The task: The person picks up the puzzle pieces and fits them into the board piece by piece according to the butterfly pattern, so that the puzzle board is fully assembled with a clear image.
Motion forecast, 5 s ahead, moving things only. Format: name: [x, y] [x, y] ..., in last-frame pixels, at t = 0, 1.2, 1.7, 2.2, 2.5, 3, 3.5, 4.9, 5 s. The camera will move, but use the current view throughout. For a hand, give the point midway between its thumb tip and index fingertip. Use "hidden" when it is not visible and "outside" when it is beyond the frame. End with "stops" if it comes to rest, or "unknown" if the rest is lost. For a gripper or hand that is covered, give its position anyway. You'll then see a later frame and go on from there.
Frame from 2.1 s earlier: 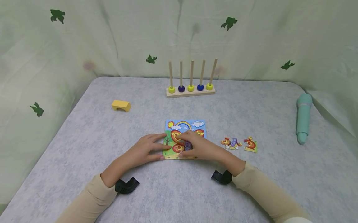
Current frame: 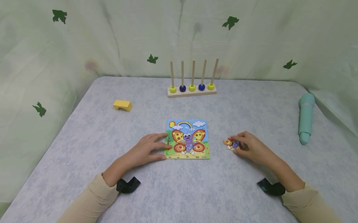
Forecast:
purple butterfly body puzzle piece: [233, 144] [189, 148] stops
right hand: [227, 145] [183, 149] [180, 149] [180, 150] [188, 144] [234, 139] [244, 142] [247, 145] [245, 145]

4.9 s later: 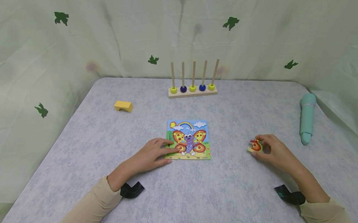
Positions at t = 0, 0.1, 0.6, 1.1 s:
red and yellow wing puzzle piece: [256, 146] [254, 146] [228, 144] hidden
right hand: [248, 146] [247, 145] [222, 143] unknown

